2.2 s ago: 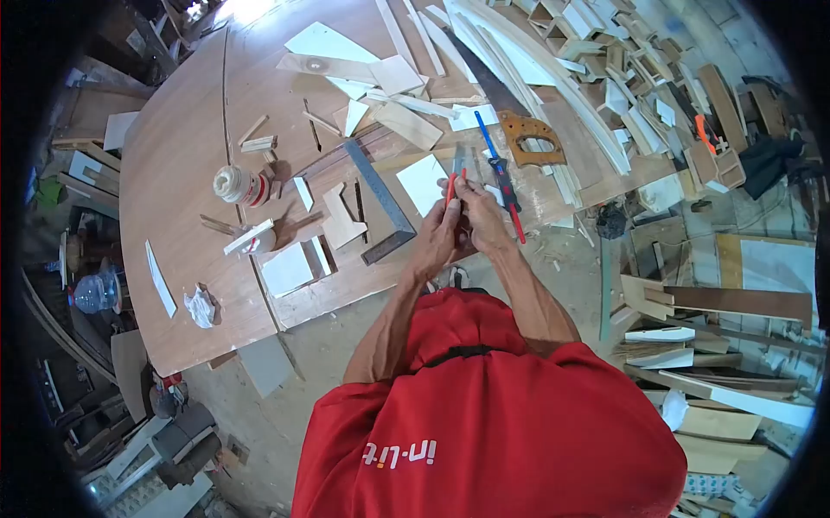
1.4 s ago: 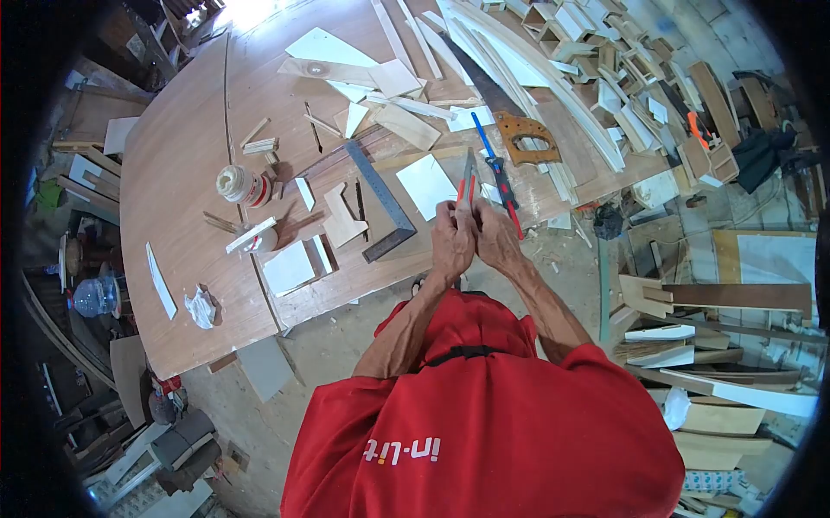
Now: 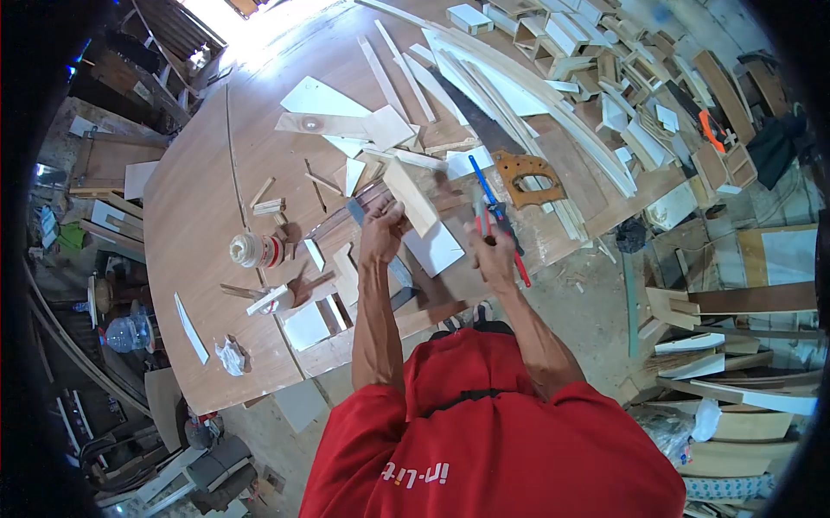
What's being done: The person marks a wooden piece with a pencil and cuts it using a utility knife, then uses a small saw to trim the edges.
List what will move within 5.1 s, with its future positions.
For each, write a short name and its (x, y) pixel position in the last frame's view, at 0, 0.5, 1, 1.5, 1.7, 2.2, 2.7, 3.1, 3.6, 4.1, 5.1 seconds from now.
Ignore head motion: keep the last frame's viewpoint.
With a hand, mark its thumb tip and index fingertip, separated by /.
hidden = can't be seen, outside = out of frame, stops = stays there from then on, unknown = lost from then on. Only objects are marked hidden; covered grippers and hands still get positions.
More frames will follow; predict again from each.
red utility knife: (484, 223) (469, 244) (472, 250) (468, 245) (469, 244) (468, 244) (468, 244) (471, 238) (473, 236) (448, 236) (456, 250)
rectangular light wood block: (411, 197) (428, 230) (432, 244) (437, 244) stops
left hand: (399, 204)/(401, 191) (415, 236)/(418, 228) (436, 261)/(409, 214) (442, 277)/(414, 213) stops
right hand: (466, 231)/(471, 236) (450, 253)/(459, 250) (460, 258)/(470, 253) (461, 253)/(470, 248) (462, 254)/(471, 251) (462, 254)/(471, 252) (462, 254)/(472, 251) (469, 255)/(475, 248) (474, 256)/(478, 224) (460, 269)/(455, 235) (465, 283)/(461, 247)

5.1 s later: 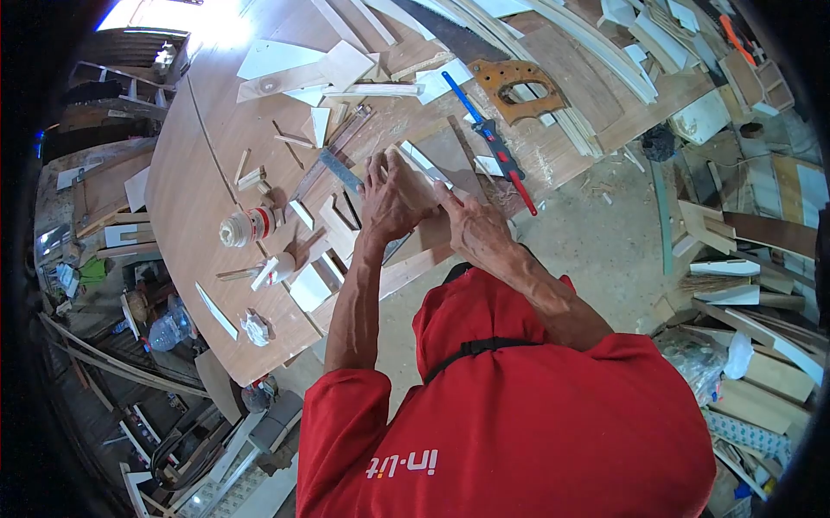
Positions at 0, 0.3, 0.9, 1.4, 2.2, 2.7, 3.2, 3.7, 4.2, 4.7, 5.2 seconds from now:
red utility knife: (438, 185) (448, 191) (458, 190) (424, 169) (450, 197) (441, 183) (423, 172) (432, 183) (452, 196) (463, 204) (459, 193)
rectangular light wood block: (414, 181) (413, 181) (414, 181) (412, 181) (415, 182) (415, 182) (412, 183) (410, 182) (411, 184) (374, 186) (371, 185)
left hand: (435, 212)/(392, 150) (431, 212)/(391, 152) (434, 213)/(392, 151) (432, 212)/(392, 151) (433, 213)/(391, 152) (432, 212)/(392, 150) (428, 212)/(391, 152) (426, 211)/(392, 153) (430, 213)/(390, 154) (397, 215)/(353, 167) (394, 211)/(351, 166)
right hand: (456, 221)/(444, 181) (465, 232)/(452, 190) (472, 225)/(462, 183) (442, 200)/(431, 169) (465, 237)/(453, 195) (459, 210)/(447, 178) (442, 200)/(432, 169) (448, 214)/(439, 178) (471, 226)/(462, 192) (470, 223)/(477, 212) (456, 202)/(465, 199)

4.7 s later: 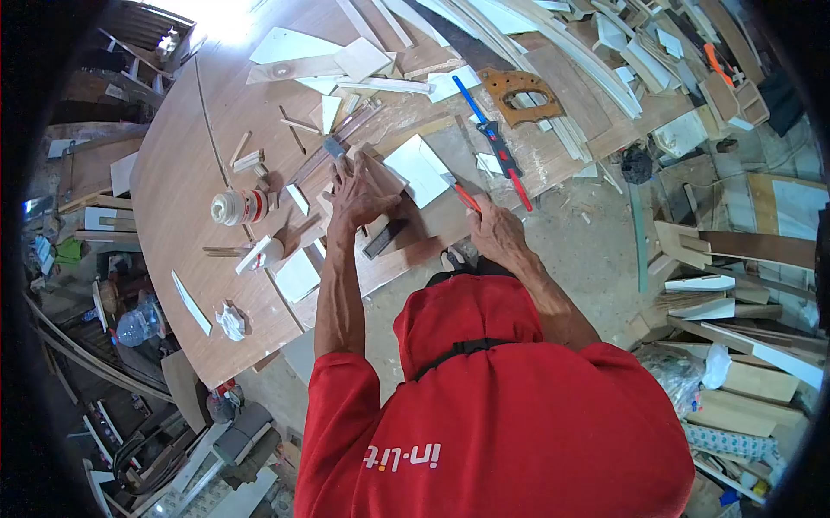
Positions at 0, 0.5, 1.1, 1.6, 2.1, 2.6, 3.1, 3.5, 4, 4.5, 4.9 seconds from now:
red utility knife: (464, 196) (462, 184) (437, 163) (437, 163) (436, 163) (441, 170) (454, 185) (459, 187) (441, 161) stops
rectangular light wood block: (377, 174) (374, 173) (353, 167) stops
left hand: (398, 203)/(358, 154) (395, 200)/(357, 153) (429, 205)/(403, 159) (428, 203)/(403, 161) (426, 206)/(409, 159) stops
right hand: (471, 213)/(476, 205) (459, 192)/(467, 191) (438, 177)/(450, 173) (440, 180)/(451, 170) (438, 180)/(450, 170) (445, 185)/(456, 178) (461, 203)/(469, 194) (464, 203)/(475, 196) (441, 180)/(450, 171) stops

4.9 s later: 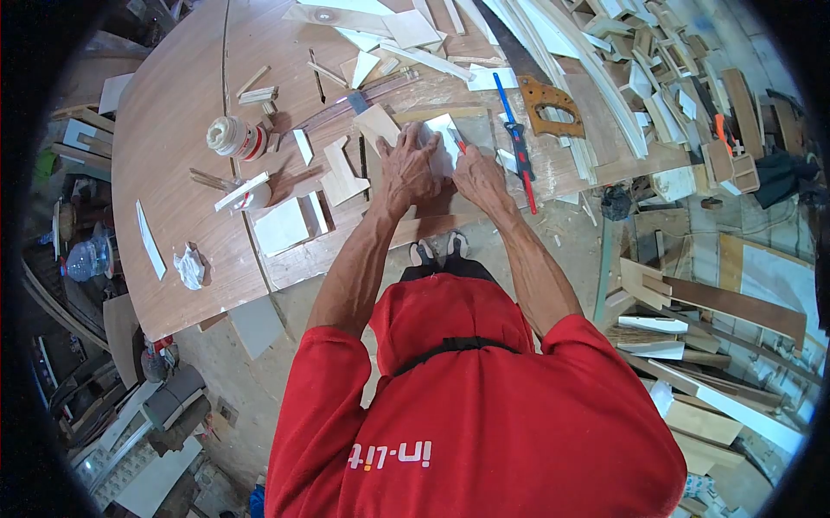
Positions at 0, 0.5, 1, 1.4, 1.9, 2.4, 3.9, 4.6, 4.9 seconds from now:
red utility knife: (462, 146) (462, 148) (462, 147) (461, 151) (474, 176) (464, 147) (474, 175) (489, 184) (507, 188)
white-faced plywood piece: (441, 145) (440, 146) (440, 145) (442, 145) (446, 147) (441, 145) (447, 147) (451, 151) (458, 147)
left hand: (438, 179)/(438, 134) (438, 180)/(438, 135) (439, 179)/(438, 135) (430, 182)/(436, 136) (439, 183)/(435, 134) (437, 183)/(435, 136) (438, 181)/(435, 133) (443, 146)/(434, 104) (448, 166)/(461, 147)
right hand: (463, 164)/(469, 160) (461, 163)/(470, 160) (462, 163)/(470, 159) (462, 166)/(472, 161) (476, 193)/(484, 189) (465, 162)/(473, 160) (476, 195)/(483, 189) (479, 174)/(472, 183) (501, 178)/(493, 187)

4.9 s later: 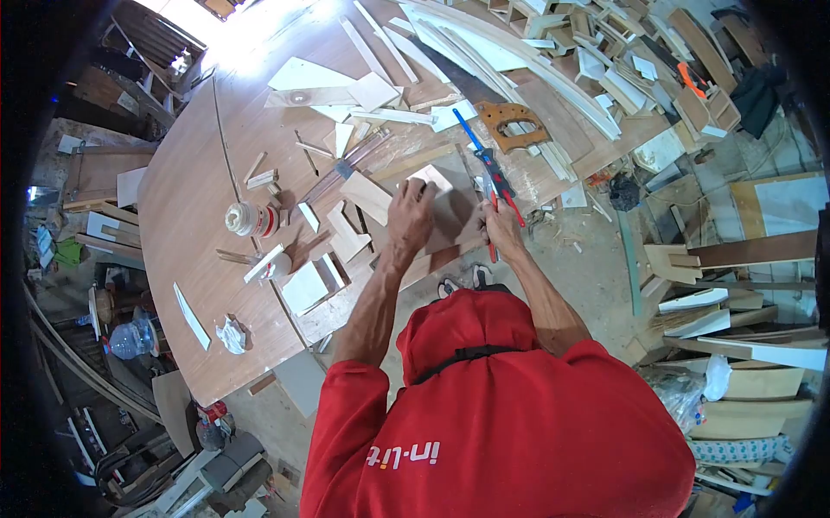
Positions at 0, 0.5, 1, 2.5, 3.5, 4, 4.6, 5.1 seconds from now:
red utility knife: (493, 210) (461, 195) (448, 190) (450, 197) (458, 196) (451, 188) (446, 190) (457, 203)
left hand: (428, 205)/(433, 186) (442, 227)/(421, 184) (432, 223)/(421, 185) (431, 223)/(419, 184) (434, 226)/(422, 186) (438, 217)/(422, 186) (432, 220)/(421, 185) (436, 224)/(422, 186)
right hand: (484, 203)/(481, 213) (460, 201)/(466, 201) (451, 207)/(456, 199) (454, 209)/(464, 207) (460, 211)/(467, 207) (453, 206)/(459, 202) (445, 205)/(452, 205) (460, 218)/(468, 215)

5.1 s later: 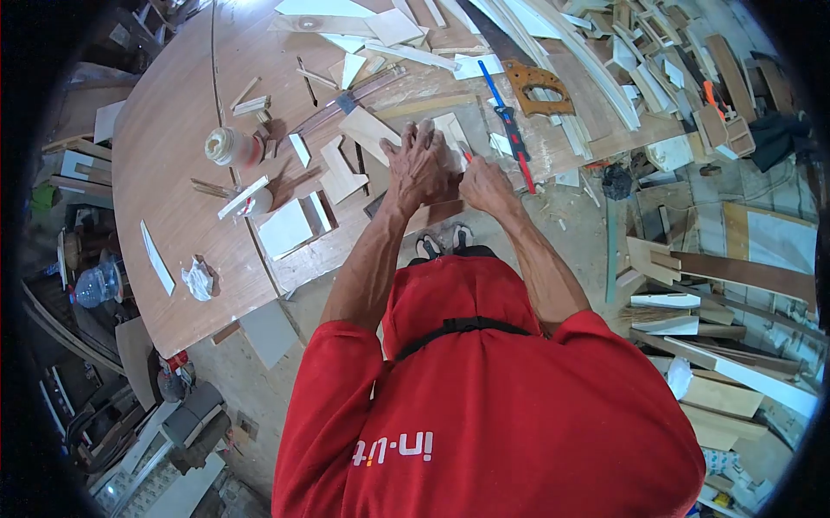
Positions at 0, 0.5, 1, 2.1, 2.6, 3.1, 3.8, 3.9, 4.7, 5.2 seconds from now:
red utility knife: (468, 157) (481, 174) (486, 129) (509, 136) (515, 149) (531, 141) (518, 138) (515, 136) (503, 147) (502, 145)
white-faced plywood piece: (449, 141) (451, 143) (449, 135) (472, 127) (488, 134) (483, 134) (487, 134) (487, 133) (478, 125) (472, 122)
left hand: (442, 175)/(435, 132) (440, 176)/(433, 128) (457, 151)/(431, 94) (457, 104)/(457, 90) (484, 111)/(487, 100) (474, 113)/(487, 119) (477, 114)/(487, 129) (477, 114)/(486, 131) (473, 99)/(483, 100) (471, 97)/(478, 93)
right hand: (469, 172)/(477, 171) (481, 180)/(486, 183) (463, 137)/(469, 133) (513, 118)/(505, 140) (517, 141)/(514, 166) (538, 133)/(519, 138) (521, 138)/(516, 122) (520, 135)/(516, 121) (511, 127)/(508, 151) (513, 129)/(509, 146)

